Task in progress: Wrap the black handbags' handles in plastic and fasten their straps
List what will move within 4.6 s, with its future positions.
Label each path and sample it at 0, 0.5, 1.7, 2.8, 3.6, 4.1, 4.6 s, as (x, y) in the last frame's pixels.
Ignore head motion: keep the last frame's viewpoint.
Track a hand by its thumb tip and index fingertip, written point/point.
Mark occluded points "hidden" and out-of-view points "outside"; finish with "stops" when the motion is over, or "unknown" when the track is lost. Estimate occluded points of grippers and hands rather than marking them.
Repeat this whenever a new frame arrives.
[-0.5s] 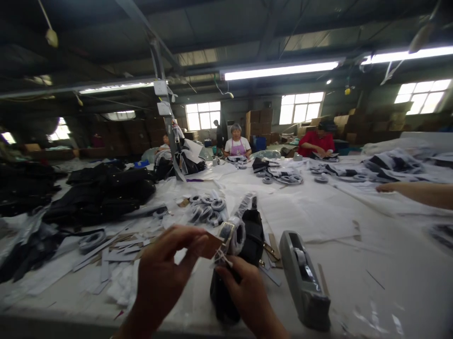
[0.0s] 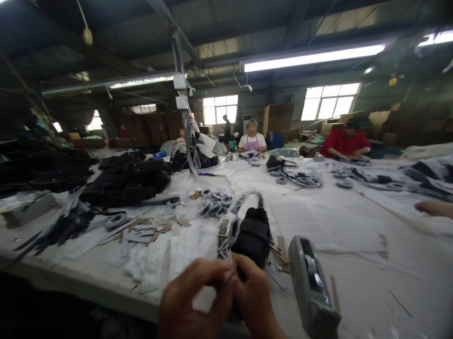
black handbag: (251, 240) hidden (237, 268) (243, 264) (240, 269) (239, 271) (233, 273)
translucent plastic sleeve: hidden hidden (182, 258) (214, 294) (216, 300) outside outside
left hand: (229, 281)/(227, 271) outside/(279, 337) (200, 268)/(204, 265) (196, 307)/(204, 301) (200, 319)/(208, 316) (216, 306)/(219, 299) (189, 336)/(184, 335)

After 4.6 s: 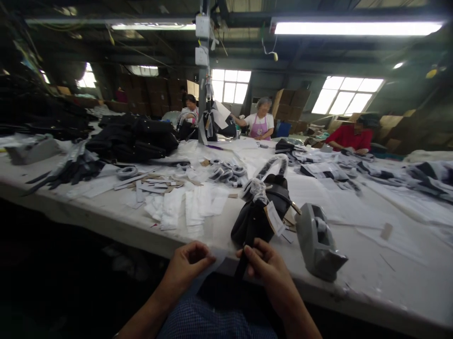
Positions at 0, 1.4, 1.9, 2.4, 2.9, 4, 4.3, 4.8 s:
black handbag: (260, 215) (261, 216) (264, 209) (265, 206) (265, 203) (264, 217) (264, 217) (263, 214)
translucent plastic sleeve: (211, 266) (210, 282) (240, 243) (239, 242) (246, 228) (242, 232) stops
left hand: (217, 257)/(210, 258) (217, 272)/(213, 269) (243, 230)/(240, 230) (242, 230)/(241, 231) (241, 237)/(250, 233) (253, 236)/(249, 238) stops
right hand: (243, 246)/(244, 250) (239, 241)/(237, 241) (256, 231)/(246, 237) (249, 225)/(246, 234) (251, 219)/(245, 237) (302, 230)/(294, 233) (342, 239)/(333, 245) (354, 253)/(341, 252)

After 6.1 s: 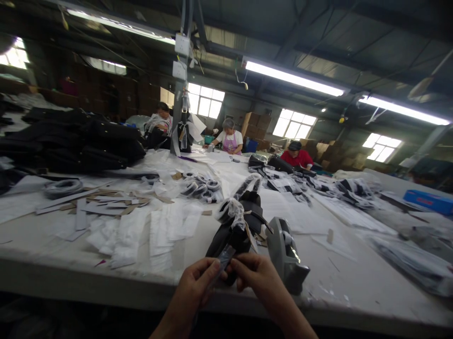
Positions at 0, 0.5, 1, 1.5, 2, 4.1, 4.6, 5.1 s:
left hand: (223, 261)/(225, 273) (222, 260)/(219, 280) (225, 262)/(222, 283) (225, 265)/(223, 284) (223, 263)/(223, 280) (216, 264)/(217, 265) (193, 222)/(194, 225) (192, 211)/(189, 208)
right hand: (230, 258)/(226, 267) (227, 260)/(223, 263) (227, 257)/(222, 260) (242, 253)/(219, 259) (234, 258)/(222, 264) (250, 233)/(248, 246) (218, 258)/(211, 272) unknown

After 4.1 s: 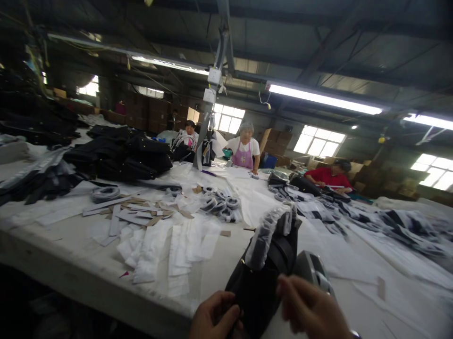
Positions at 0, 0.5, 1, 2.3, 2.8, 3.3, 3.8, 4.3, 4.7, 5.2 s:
black handbag: (265, 273) (275, 268) hidden (277, 274) (276, 272) stops
translucent plastic sleeve: (207, 245) (207, 245) (205, 240) outside outside outside outside outside outside outside
left hand: (240, 303)/(239, 302) (214, 244)/(214, 246) (211, 229)/(208, 226) (217, 308)/(209, 299) (195, 325)/(191, 310) outside/(185, 328) outside/(189, 323) (194, 338)/(191, 320) outside/(190, 319) (197, 333)/(192, 312)
right hand: (282, 272)/(278, 288) (243, 297)/(233, 310) unknown

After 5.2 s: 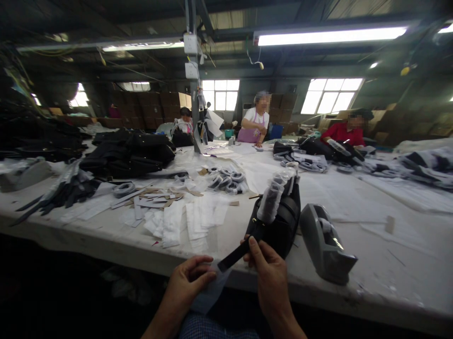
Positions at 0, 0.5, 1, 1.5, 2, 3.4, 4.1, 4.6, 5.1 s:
black handbag: (275, 219) (278, 219) (278, 215) (276, 215) (276, 218) (277, 227) (277, 228) (276, 222) (276, 224)
translucent plastic sleeve: (212, 287) (248, 251) (248, 249) (253, 238) (255, 249) (253, 240) (252, 244) (252, 244) (255, 246)
left hand: (215, 271)/(212, 260) (252, 237)/(247, 234) (252, 239)/(250, 238) (251, 248)/(259, 239) (254, 277)/(264, 264) (257, 247)/(251, 246) (257, 249)/(253, 248) (256, 251)/(254, 250) (254, 249)/(254, 255)
right hand: (250, 239)/(244, 243) (262, 240)/(252, 252) (256, 233)/(255, 245) (257, 228)/(257, 247) (259, 232)/(266, 255) (371, 244)/(349, 243) (293, 259)/(286, 266) (259, 241)/(259, 257) (262, 248)/(259, 253)

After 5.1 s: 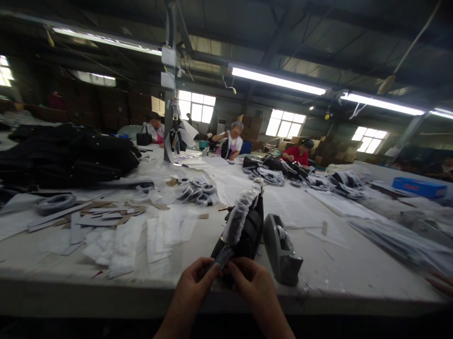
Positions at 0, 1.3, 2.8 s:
left hand: (220, 263)/(220, 270) (220, 265)/(221, 284) unknown
right hand: (228, 261)/(225, 266) (239, 250)/(215, 259) unknown

